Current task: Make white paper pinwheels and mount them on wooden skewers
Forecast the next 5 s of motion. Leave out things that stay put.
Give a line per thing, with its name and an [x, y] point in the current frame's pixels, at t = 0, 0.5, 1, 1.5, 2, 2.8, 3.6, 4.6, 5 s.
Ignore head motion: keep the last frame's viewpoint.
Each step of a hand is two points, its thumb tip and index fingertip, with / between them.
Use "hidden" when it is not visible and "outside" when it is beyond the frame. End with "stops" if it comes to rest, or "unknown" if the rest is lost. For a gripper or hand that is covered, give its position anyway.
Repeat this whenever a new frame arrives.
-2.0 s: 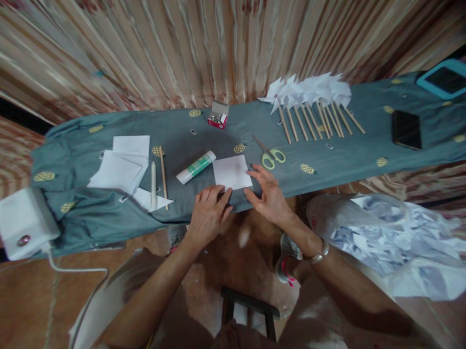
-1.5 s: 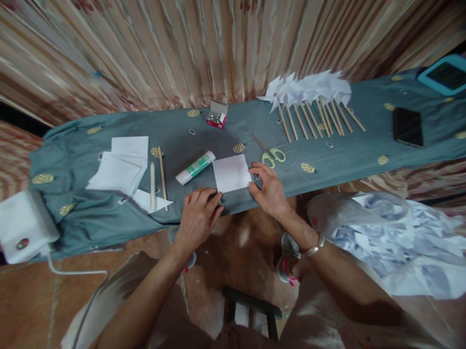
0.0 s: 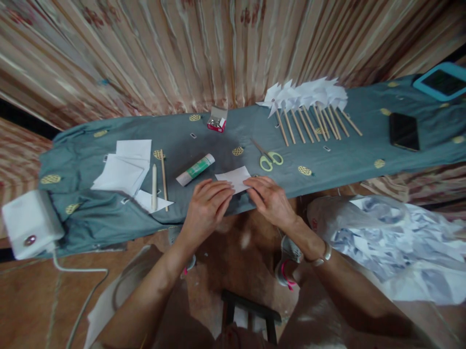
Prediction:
left hand: [230, 197]/[235, 191] [223, 188]/[217, 175] [224, 185]/[217, 177] [212, 192]/[220, 184] [222, 189]/[225, 188] [243, 209]/[249, 191] [242, 210]/[244, 190] stops
right hand: [249, 190]/[240, 185] [255, 181]/[252, 183] [260, 193]/[250, 179] [253, 192]/[247, 192] [248, 185]/[245, 185] [251, 182]/[246, 181] [253, 184]/[247, 183] stops

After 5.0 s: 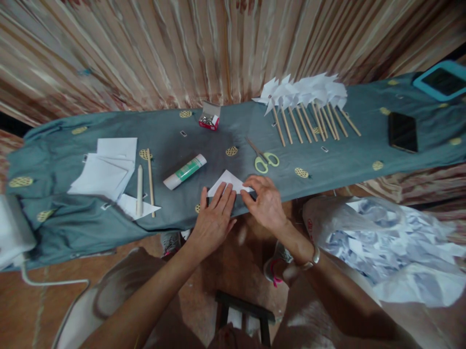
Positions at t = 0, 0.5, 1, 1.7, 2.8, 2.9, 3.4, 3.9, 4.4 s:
white paper square: [228, 183] [229, 185] [223, 184] [222, 197] [235, 187] [236, 189] [230, 191] stops
left hand: [233, 215]/[235, 193] [211, 217]/[212, 195] [207, 214]/[207, 194] [206, 201]/[211, 181] [226, 201]/[230, 199] [224, 202]/[229, 200] [220, 205]/[222, 204] [216, 205]/[221, 190] [225, 212]/[229, 192]
right hand: [244, 189]/[241, 188] [255, 190]/[247, 187] [254, 187]/[246, 183] [235, 198]/[228, 196] [254, 198]/[240, 185] [253, 198]/[240, 188] [247, 195]/[242, 197] [242, 188]/[239, 186] [240, 189]/[239, 188]

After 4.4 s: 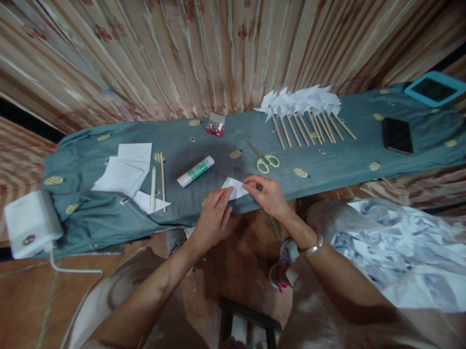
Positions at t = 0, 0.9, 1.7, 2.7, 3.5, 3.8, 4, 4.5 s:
left hand: [230, 207]/[234, 189] [228, 207]/[234, 190] [234, 215]/[238, 195] [233, 214]/[237, 193] [234, 214]/[236, 192] [234, 214]/[236, 192] [231, 214]/[234, 193] [214, 220]/[216, 201]
right hand: [244, 186]/[242, 186] [243, 186]/[241, 184] [243, 185]/[240, 184] [243, 184]/[240, 183] [242, 185]/[240, 183] [239, 189]/[241, 176] [245, 189]/[246, 176] [257, 188]/[251, 180]

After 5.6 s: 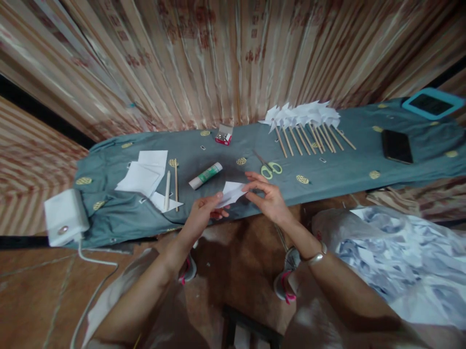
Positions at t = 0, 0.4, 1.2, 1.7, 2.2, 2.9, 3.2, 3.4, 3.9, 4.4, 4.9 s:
white paper square: [232, 194] [232, 196] [230, 192] [218, 180] [214, 173] [222, 176] [223, 176] [223, 176] [224, 176] stops
green-handled scissors: [267, 166] [267, 166] [265, 166] [265, 181] [246, 208] stops
left hand: [224, 193]/[228, 202] [225, 193]/[228, 210] [225, 193]/[221, 197] [216, 182]/[213, 182] [211, 176]/[210, 176] [220, 180]/[219, 180] [220, 179]/[219, 179] [221, 179]/[220, 179] [222, 178]/[221, 179] stops
right hand: [246, 194]/[243, 192] [250, 194]/[246, 192] [266, 173]/[266, 169] [266, 188]/[267, 181] [250, 217]/[240, 209] [247, 219]/[238, 211] stops

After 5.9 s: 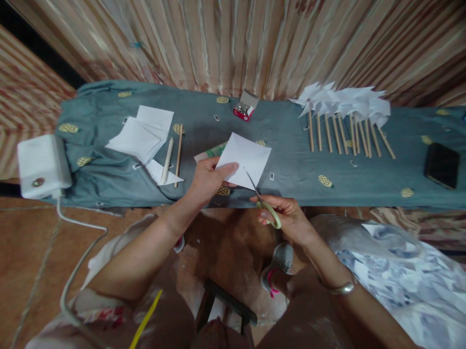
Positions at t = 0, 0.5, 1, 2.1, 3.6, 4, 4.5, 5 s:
white paper square: [244, 161] [242, 158] [235, 157] [249, 153] [233, 138] [237, 142] stops
green-handled scissors: [261, 202] [261, 202] [286, 183] [283, 164] [251, 197] [250, 196] stops
left hand: [239, 165]/[237, 165] [238, 163]/[234, 163] [232, 161]/[228, 162] [260, 172]/[253, 170] [242, 150]/[237, 150] [244, 154]/[237, 154] stops
right hand: [256, 214]/[250, 201] [256, 215]/[250, 202] [283, 193]/[274, 184] [264, 170]/[272, 163] [245, 209]/[239, 202] [244, 206]/[237, 201] [243, 204]/[239, 199] [244, 202]/[240, 199]

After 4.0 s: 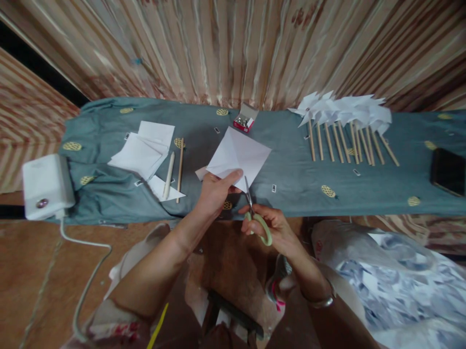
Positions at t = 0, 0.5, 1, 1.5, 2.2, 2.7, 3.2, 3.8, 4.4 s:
white paper square: [238, 159] [239, 159] [239, 159] [241, 161] [241, 159] [244, 162] stops
left hand: [246, 171]/[239, 169] [247, 171]/[240, 168] [246, 173]/[242, 170] [247, 175]/[243, 173] [247, 174]/[242, 174] [250, 176]/[243, 177] [252, 179]/[245, 177] [252, 179]/[245, 178] [249, 171]/[243, 170]
right hand: [247, 225]/[240, 217] [246, 223]/[242, 215] stops

